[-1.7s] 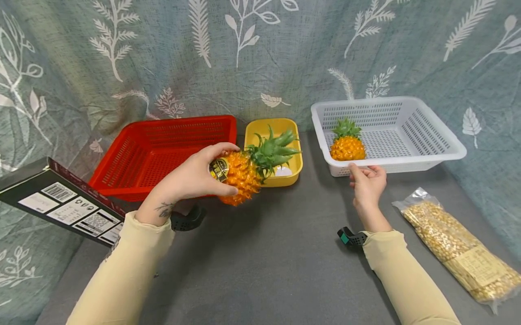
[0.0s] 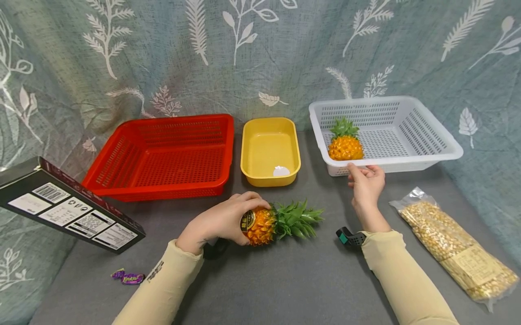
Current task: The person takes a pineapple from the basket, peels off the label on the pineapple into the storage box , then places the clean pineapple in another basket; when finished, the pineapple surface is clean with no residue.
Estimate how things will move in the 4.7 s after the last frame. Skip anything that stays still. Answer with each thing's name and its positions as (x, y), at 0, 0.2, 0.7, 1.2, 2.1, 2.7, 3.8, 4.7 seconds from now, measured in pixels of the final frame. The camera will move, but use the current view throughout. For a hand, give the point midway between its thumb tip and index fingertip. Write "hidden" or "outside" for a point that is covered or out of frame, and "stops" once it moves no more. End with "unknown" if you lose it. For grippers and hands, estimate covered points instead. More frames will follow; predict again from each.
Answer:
large orange pineapple with green crown: (271, 224) (271, 224) (273, 219) (274, 214) (273, 211) (273, 210) (275, 210) (269, 219)
round black and yellow label with white back: (247, 221) (248, 221) (249, 215) (249, 210) (247, 205) (247, 203) (252, 203) (251, 203)
left hand: (249, 224) (249, 224) (251, 219) (251, 215) (243, 199) (241, 205) (245, 205) (247, 206)
right hand: (345, 164) (341, 164) (338, 164) (316, 174) (287, 206) (287, 204) (287, 180) (245, 192)

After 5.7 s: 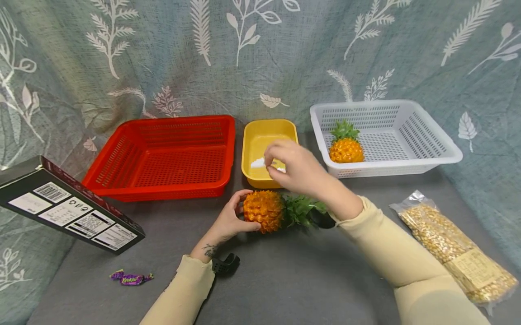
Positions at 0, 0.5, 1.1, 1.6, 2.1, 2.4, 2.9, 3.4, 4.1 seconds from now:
round black and yellow label with white back: (258, 162) (273, 132) (284, 166) stops
left hand: (247, 206) (246, 206) (246, 207) (246, 207) (247, 207) (248, 206) (247, 207) (217, 197) (164, 188)
right hand: (259, 166) (268, 132) (271, 136) (287, 123) (315, 156) (305, 174) (276, 204) (274, 208) (271, 203)

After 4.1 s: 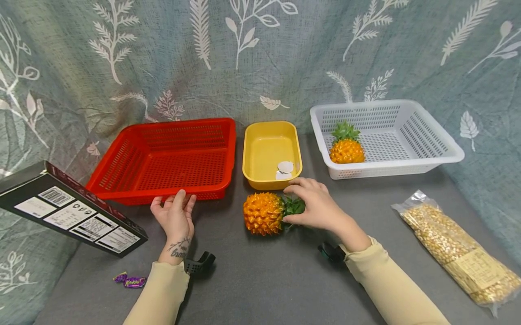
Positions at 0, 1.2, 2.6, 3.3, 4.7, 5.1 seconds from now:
large orange pineapple with green crown: (274, 213) (267, 226) (305, 226) (307, 220) (312, 223) (321, 221)
right hand: (273, 204) (250, 224) (283, 230) (289, 211) (294, 224) (306, 225)

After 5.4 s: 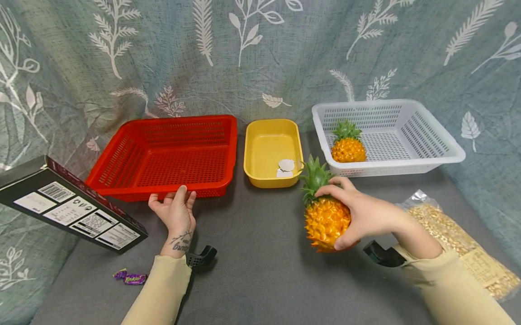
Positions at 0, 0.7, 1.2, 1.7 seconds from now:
large orange pineapple with green crown: (325, 212) (366, 134) (387, 123) (386, 139)
right hand: (313, 218) (349, 138) (367, 124) (370, 133)

